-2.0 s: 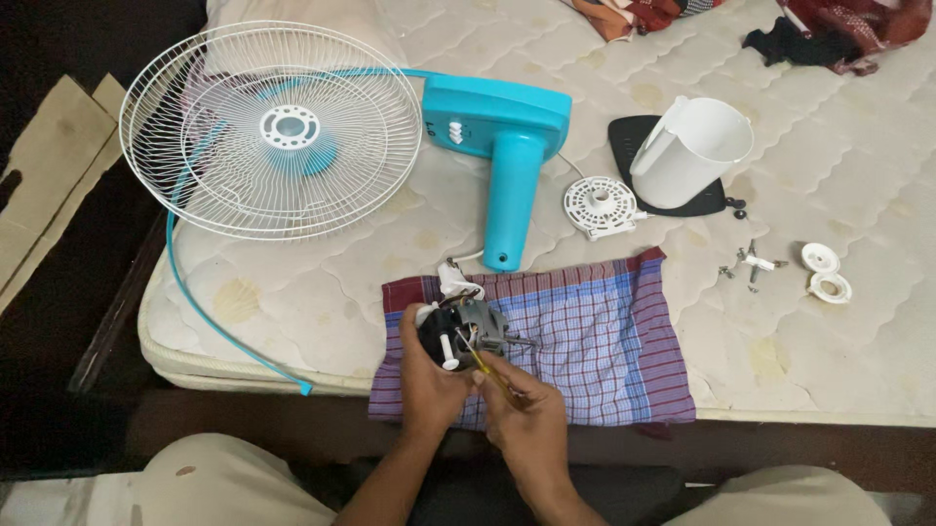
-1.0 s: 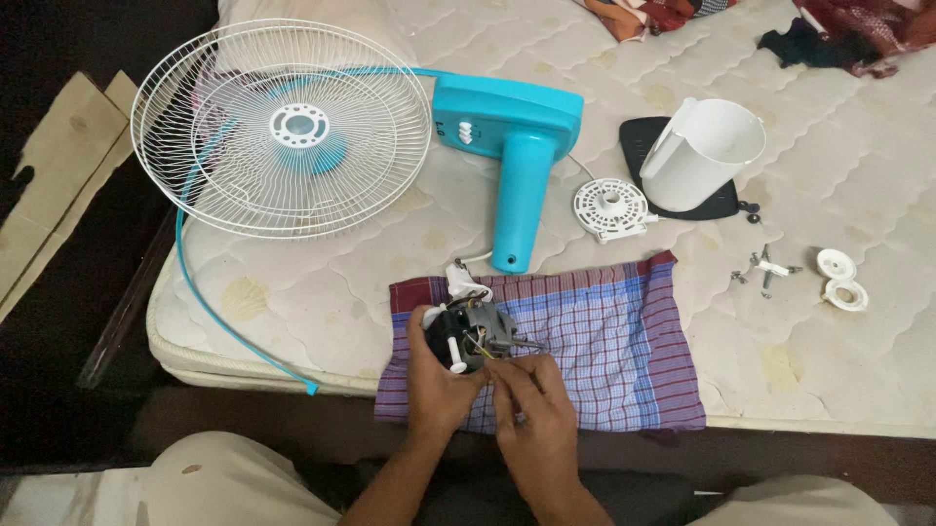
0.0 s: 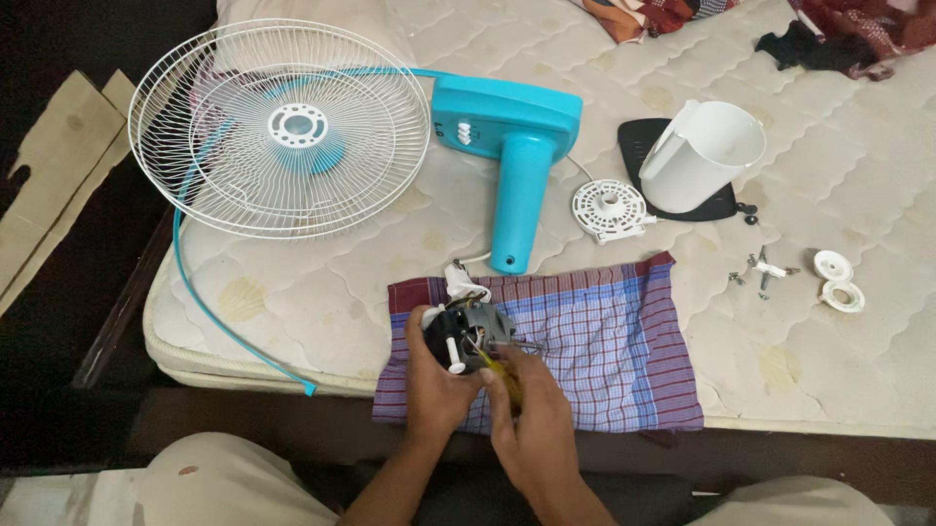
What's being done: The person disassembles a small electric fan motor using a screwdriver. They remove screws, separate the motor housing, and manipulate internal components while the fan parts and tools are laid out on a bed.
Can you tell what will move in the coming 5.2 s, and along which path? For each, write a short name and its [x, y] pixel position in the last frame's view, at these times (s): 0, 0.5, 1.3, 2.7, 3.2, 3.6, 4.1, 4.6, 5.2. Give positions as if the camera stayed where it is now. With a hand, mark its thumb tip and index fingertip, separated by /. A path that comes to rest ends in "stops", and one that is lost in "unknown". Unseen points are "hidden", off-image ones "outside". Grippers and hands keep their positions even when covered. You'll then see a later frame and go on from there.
yellow-handled screwdriver: [496, 368] [494, 368] [534, 320] [492, 282] [480, 274] [522, 310] [505, 380] [481, 394] [476, 394]
right hand: [492, 376]/[499, 350] [488, 383]/[485, 360] [519, 320]/[518, 312] [479, 278]/[476, 284] [463, 271]/[466, 281] [511, 303]/[507, 318] [510, 391]/[509, 381] [484, 383]/[472, 377] [478, 379]/[462, 382]

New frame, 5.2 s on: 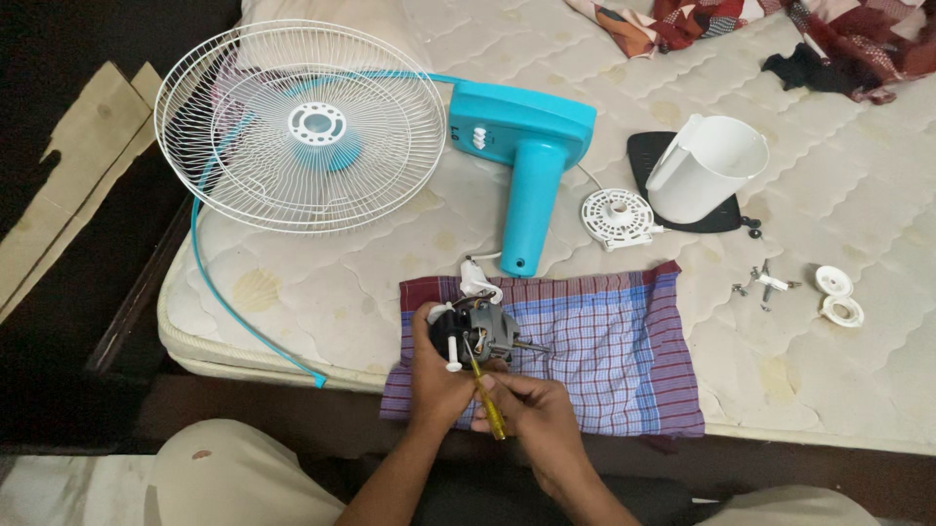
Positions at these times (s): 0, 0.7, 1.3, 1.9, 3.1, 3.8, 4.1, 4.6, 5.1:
yellow-handled screwdriver: [486, 394] [487, 396] [488, 391] [491, 377] [518, 343] [510, 294] [515, 307] [524, 327] [532, 346]
right hand: [487, 380]/[471, 382] [489, 380]/[473, 385] [487, 380]/[475, 379] [476, 385]/[488, 369] [512, 345]/[506, 325] [505, 313]/[480, 306] [500, 307]/[478, 303] [500, 306]/[474, 306] [491, 340]/[486, 340]

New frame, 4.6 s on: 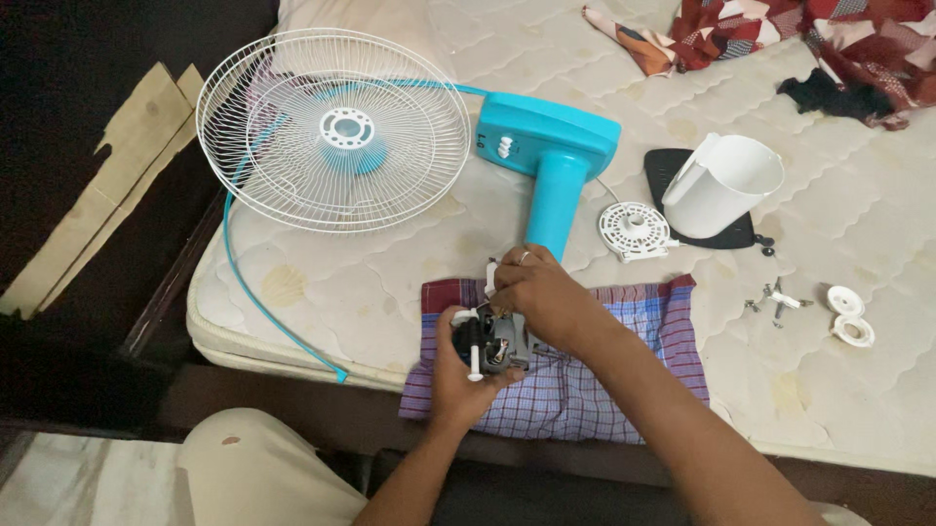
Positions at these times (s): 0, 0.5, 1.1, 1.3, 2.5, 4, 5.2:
yellow-handled screwdriver: [542, 332] [548, 351] [523, 355] [520, 352] [526, 366] [800, 374] [546, 416]
left hand: [523, 375]/[465, 310] [519, 363]/[464, 304] [508, 358]/[464, 307] [508, 357]/[463, 308] [509, 363]/[464, 307] [521, 366]/[463, 303] [511, 374]/[474, 300]
right hand: [519, 310]/[494, 310] [508, 344]/[503, 343] [489, 343]/[486, 345] [489, 340]/[485, 343] [495, 352]/[493, 350] [765, 352]/[776, 344] [502, 409]/[506, 356]

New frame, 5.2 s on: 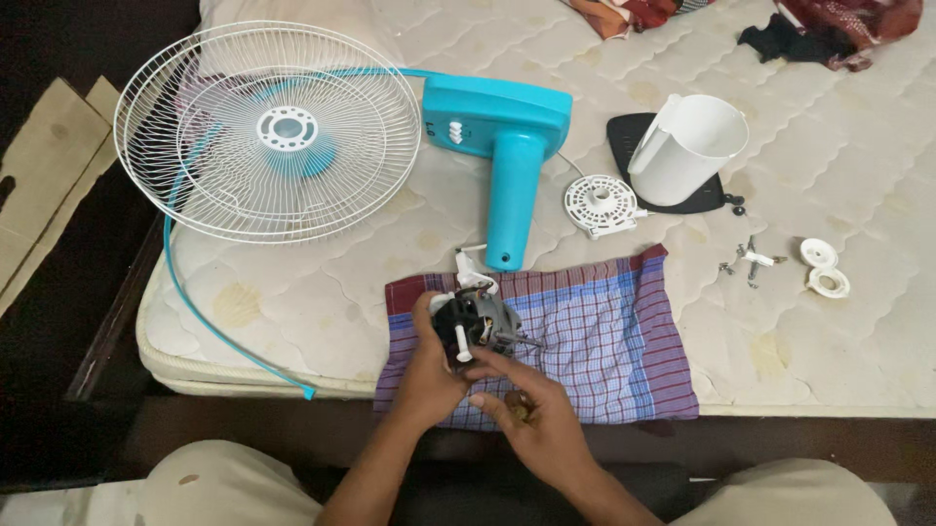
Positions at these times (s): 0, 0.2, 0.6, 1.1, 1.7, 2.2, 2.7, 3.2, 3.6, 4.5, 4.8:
yellow-handled screwdriver: [521, 405] [524, 403] [533, 398] [539, 401] [516, 407] stops
black gearbox cover with white knob shaft: [461, 340] [469, 337] [474, 338] [480, 354] [465, 372] [467, 372] [476, 364] [471, 368] [471, 369] stops
small white plastic gear: hidden hidden hidden [474, 332] [454, 344] [456, 336] [470, 328] [456, 324] [452, 344] hidden hidden
left hand: [486, 364]/[441, 292] [485, 365]/[445, 288] [487, 374]/[449, 286] [439, 316]/[451, 275] [455, 315]/[451, 274] [452, 328]/[448, 274] [459, 336]/[448, 273] [451, 325]/[448, 275] [444, 327]/[446, 275] [443, 354]/[416, 313] [439, 365]/[406, 342]
right hand: [475, 402]/[476, 347] [478, 398]/[481, 342] [483, 390]/[485, 347] [489, 389]/[493, 379] [473, 416]/[483, 353] [475, 411]/[475, 362] [476, 406]/[487, 359] [484, 408]/[479, 362] [482, 411]/[483, 362] [478, 412]/[484, 366] [480, 415]/[485, 369]

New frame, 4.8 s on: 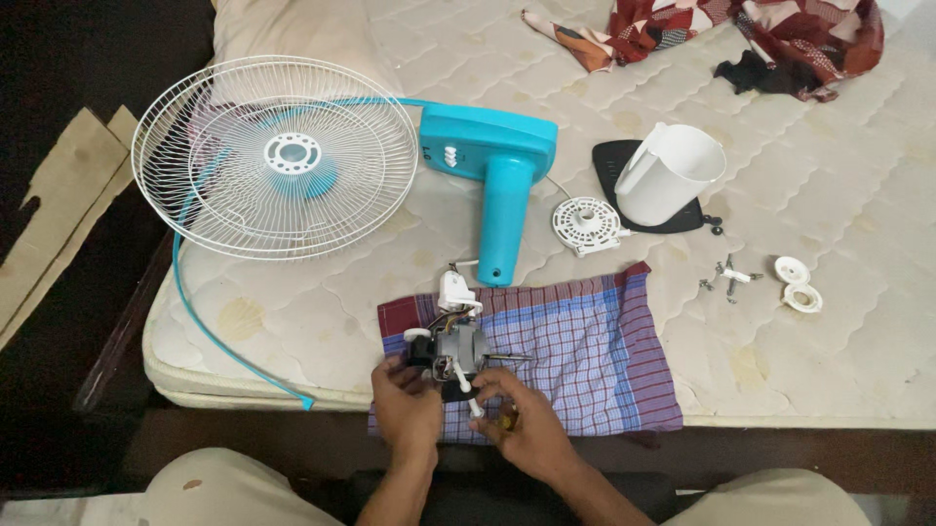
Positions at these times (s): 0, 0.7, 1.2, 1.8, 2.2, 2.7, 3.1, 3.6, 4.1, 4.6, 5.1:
yellow-handled screwdriver: [507, 418] [533, 431] [529, 443] [518, 433] [517, 432] [525, 425] [529, 423] [555, 405] [698, 293] [712, 341] [631, 369]
black gearbox cover with white knob shaft: [465, 392] [485, 405] [476, 413] [470, 399] [469, 397] [482, 385] [495, 383] [526, 359] [683, 273] [700, 280] [700, 280]
small white plastic gear: hidden [415, 394] [468, 367] [457, 358] [454, 354] [479, 368] [493, 370] [531, 348] [693, 265] hidden hidden
left hand: [434, 381]/[403, 360] [411, 398]/[404, 381] [462, 366]/[470, 359] [451, 361]/[457, 351] [451, 360]/[454, 348] [480, 375]/[470, 342] [488, 381]/[490, 360] [499, 387]/[486, 340] [503, 386]/[495, 359] [452, 356]/[447, 349] [402, 361]/[418, 370]
right hand: [473, 429]/[478, 384] [492, 445]/[502, 395] [484, 457]/[491, 406] [472, 446]/[481, 391] [472, 445]/[479, 391] [477, 438]/[494, 361] [481, 434]/[501, 357] [511, 403]/[543, 340] [656, 292]/[707, 267] [677, 334]/[707, 318] [604, 364]/[618, 343]

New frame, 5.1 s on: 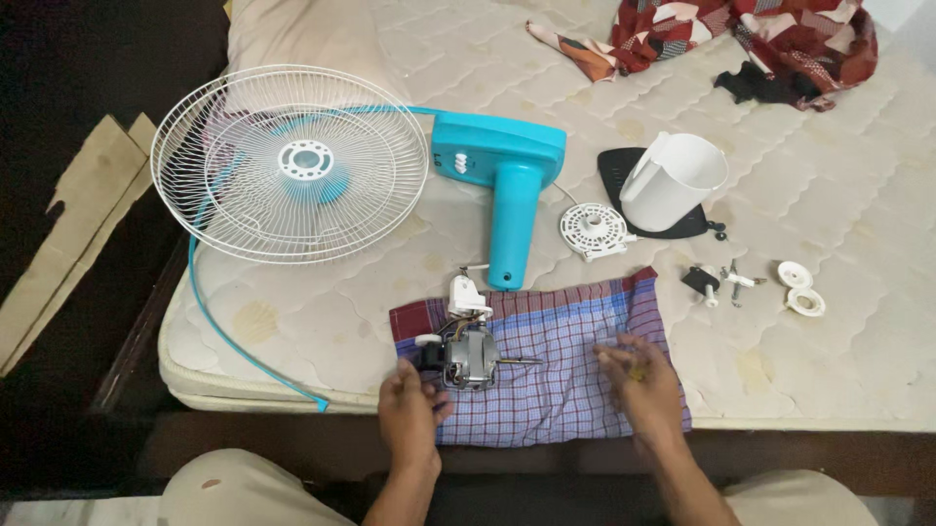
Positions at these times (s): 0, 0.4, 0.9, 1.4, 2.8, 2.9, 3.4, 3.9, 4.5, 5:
grey metal fan motor: [469, 357] [467, 357] [470, 356] [469, 355] [461, 364] [457, 361] [427, 353] [420, 344] [416, 339] [437, 339]
yellow-handled screwdriver: [633, 367] [598, 356] [597, 356] [597, 354] [602, 351] [591, 351] [552, 352] [566, 429] [558, 413] hidden
purple checked cloth: [537, 364] [537, 364] [537, 364] [537, 364] [537, 364] [537, 364] [546, 372] [548, 418] [531, 432] [566, 447]
left hand: [407, 361]/[423, 370] [428, 355]/[445, 375] [454, 364]/[454, 390] [452, 360]/[458, 388] [453, 360]/[457, 380] [450, 360]/[454, 383] [412, 361]/[427, 372] [403, 352]/[419, 364] [401, 348]/[414, 360] [422, 350]/[431, 365]
right hand: [607, 362]/[620, 342] [574, 365]/[590, 348] [574, 365]/[585, 351] [573, 362]/[587, 356] [578, 344]/[587, 350] [580, 348]/[579, 337] [544, 359]/[524, 321] [576, 445]/[551, 417] [563, 432]/[544, 403] [478, 476]/[446, 463]

